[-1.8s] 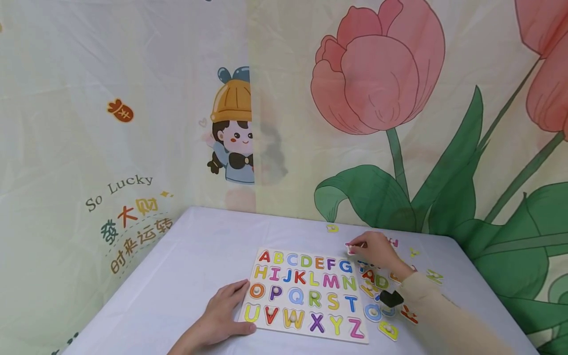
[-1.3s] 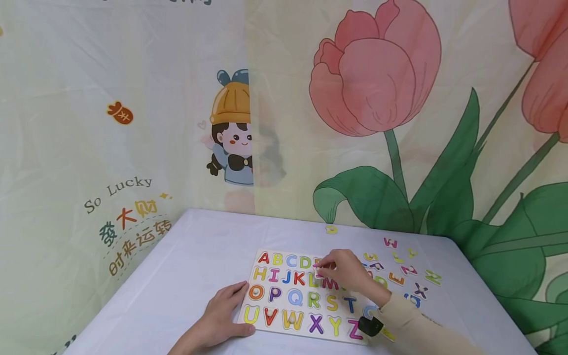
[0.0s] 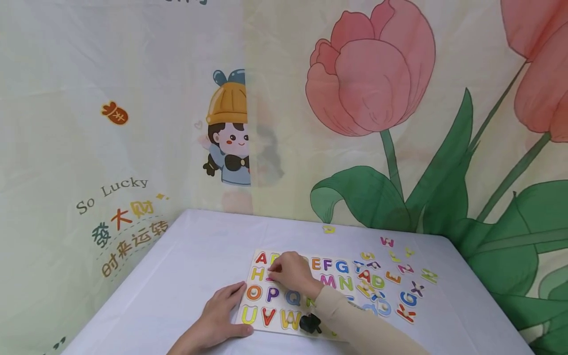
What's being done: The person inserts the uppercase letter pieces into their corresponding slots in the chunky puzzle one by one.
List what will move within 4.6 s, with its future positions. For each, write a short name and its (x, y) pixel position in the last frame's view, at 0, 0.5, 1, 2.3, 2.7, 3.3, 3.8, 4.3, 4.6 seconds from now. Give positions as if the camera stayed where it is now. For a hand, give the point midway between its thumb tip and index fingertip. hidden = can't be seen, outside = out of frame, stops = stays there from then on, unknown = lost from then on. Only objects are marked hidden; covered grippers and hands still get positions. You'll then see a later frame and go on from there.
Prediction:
yellow letter S piece: (367, 256) (367, 256) (367, 256) (350, 253) (318, 264) (328, 291) (329, 299) stops
right hand: (266, 275) (305, 259) (369, 255) (348, 253) (316, 263) (324, 292) (324, 303) (348, 282) (368, 272)

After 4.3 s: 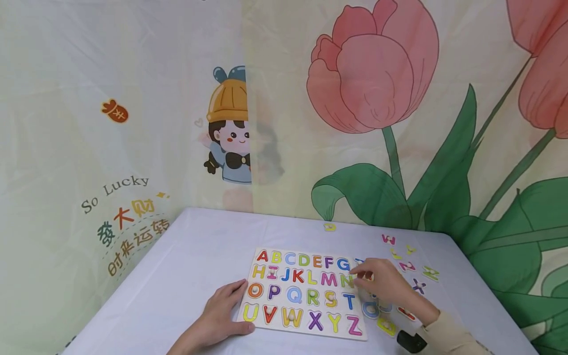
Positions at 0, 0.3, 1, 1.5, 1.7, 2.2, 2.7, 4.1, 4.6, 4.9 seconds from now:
red letter A piece: (366, 273) (366, 273) (365, 272) (331, 263) (304, 264) (264, 255) stops
right hand: (350, 280) (369, 270) (365, 274) (327, 268) (301, 267) (265, 255) (259, 256) (331, 225) stops

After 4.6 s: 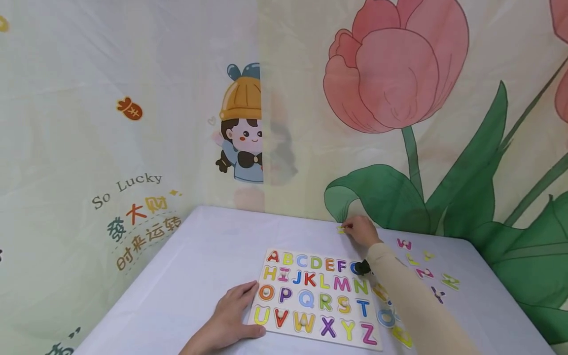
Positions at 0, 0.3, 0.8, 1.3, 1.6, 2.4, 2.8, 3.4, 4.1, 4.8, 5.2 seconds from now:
yellow letter U piece: (343, 230) (344, 232) (343, 239) (344, 240) (344, 241) (334, 251) (310, 275) (275, 308) (261, 314) stops
right hand: (342, 230) (345, 231) (344, 241) (343, 238) (343, 240) (332, 253) (306, 275) (272, 310) (260, 315) (256, 317) (255, 316)

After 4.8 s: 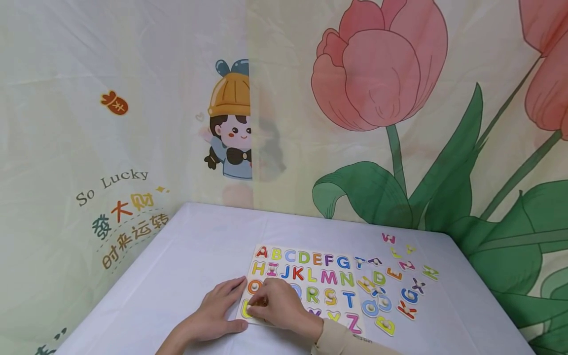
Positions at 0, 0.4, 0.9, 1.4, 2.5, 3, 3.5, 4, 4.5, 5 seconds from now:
blue letter T piece: (359, 261) (359, 261) (359, 261) (359, 261) (359, 261) (353, 282) (348, 296) stops
right hand: (245, 311) (245, 311) (293, 282) (359, 258) (358, 262) (352, 284) (346, 300) (346, 300) (366, 276) (364, 283)

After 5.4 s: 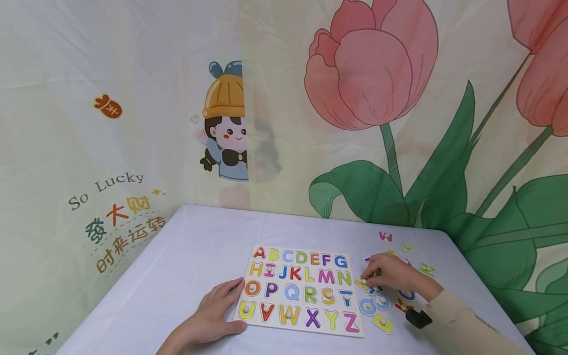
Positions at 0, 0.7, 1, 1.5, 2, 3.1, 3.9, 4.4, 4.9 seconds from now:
yellow letter H piece: (363, 284) (356, 278) (326, 269) (273, 261) (256, 266) stops
right hand: (361, 284) (355, 277) (327, 271) (274, 266) (256, 266) (253, 268) (354, 264) (376, 277) (375, 279)

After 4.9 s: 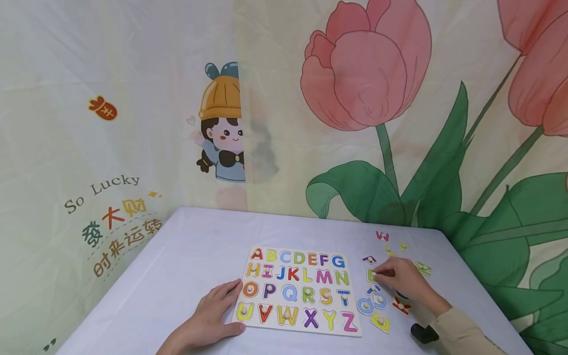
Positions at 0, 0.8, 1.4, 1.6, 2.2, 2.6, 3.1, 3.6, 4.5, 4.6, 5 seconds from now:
green letter D piece: (373, 276) (339, 263) (301, 259) stops
purple letter F piece: (369, 259) (369, 259) (369, 259) (369, 259) (369, 259) (369, 259) (369, 259) (369, 258) (357, 255) (352, 254) (329, 255)
right hand: (372, 278) (336, 265) (301, 258) (297, 257) (296, 258) (318, 253) (366, 252) (371, 262) (358, 257) (352, 256) (330, 256)

